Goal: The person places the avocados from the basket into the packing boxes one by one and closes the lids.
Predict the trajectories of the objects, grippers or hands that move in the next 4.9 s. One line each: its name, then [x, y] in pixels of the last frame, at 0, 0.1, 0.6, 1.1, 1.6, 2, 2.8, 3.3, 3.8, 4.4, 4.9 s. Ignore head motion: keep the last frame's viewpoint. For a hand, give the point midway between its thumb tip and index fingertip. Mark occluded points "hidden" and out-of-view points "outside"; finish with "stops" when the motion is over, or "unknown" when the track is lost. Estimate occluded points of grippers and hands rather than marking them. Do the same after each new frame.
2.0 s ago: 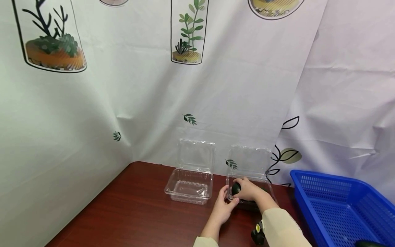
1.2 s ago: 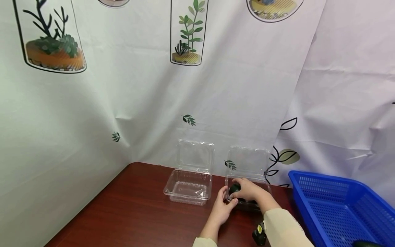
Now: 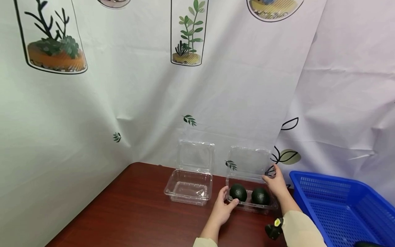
clear plastic clamshell box: [251, 188] [250, 188] [251, 189] [251, 192] [250, 193] [250, 193] [250, 192] [250, 192] [252, 188] [267, 185] [266, 185]
dark green avocado: [238, 193] [238, 193] [238, 193] [238, 193] [238, 193] [238, 193] [238, 193] [238, 193] [240, 189] [260, 186] [260, 185]
left hand: [231, 195] [231, 195] [231, 195] [231, 195] [229, 193] [227, 198] [230, 200] [229, 202] [229, 192] [247, 196] [161, 175]
right hand: [269, 172] [269, 172] [280, 171] [274, 184] [272, 192] [274, 193] [273, 202] [272, 201] [274, 194] [267, 195] [272, 191]

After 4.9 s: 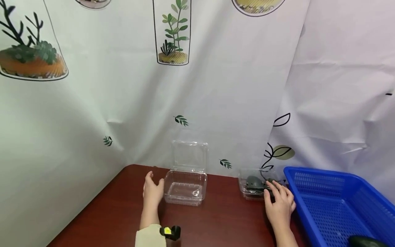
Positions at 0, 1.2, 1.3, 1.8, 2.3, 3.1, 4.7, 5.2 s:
clear plastic clamshell box: [186, 180] [211, 185] [211, 185] stops
left hand: [154, 177] [188, 186] stops
right hand: [265, 189] [268, 169] [272, 157] [315, 139] [368, 225] outside unknown

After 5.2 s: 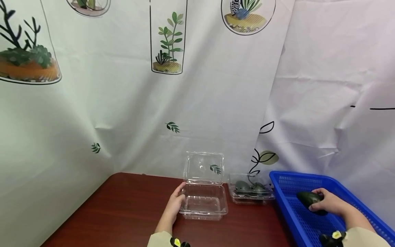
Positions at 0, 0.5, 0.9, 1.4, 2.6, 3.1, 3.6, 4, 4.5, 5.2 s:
dark green avocado: hidden hidden [302, 183] [298, 176] [278, 169] [271, 169] [264, 169] [259, 168] [253, 168] [247, 168]

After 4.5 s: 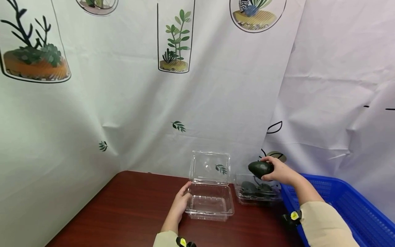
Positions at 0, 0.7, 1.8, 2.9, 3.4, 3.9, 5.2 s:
dark green avocado: [261, 169] [254, 169] [244, 169] [232, 172] [227, 176] [219, 184] [200, 199]
right hand: [259, 172] [253, 171] [242, 171] [231, 175] [227, 179] [218, 187] [201, 202]

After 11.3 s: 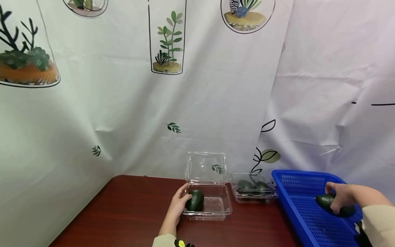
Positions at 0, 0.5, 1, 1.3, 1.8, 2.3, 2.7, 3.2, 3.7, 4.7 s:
dark green avocado: hidden hidden [314, 186] [305, 181] [295, 178] [285, 176] [274, 176] [265, 175] [255, 174] [232, 173]

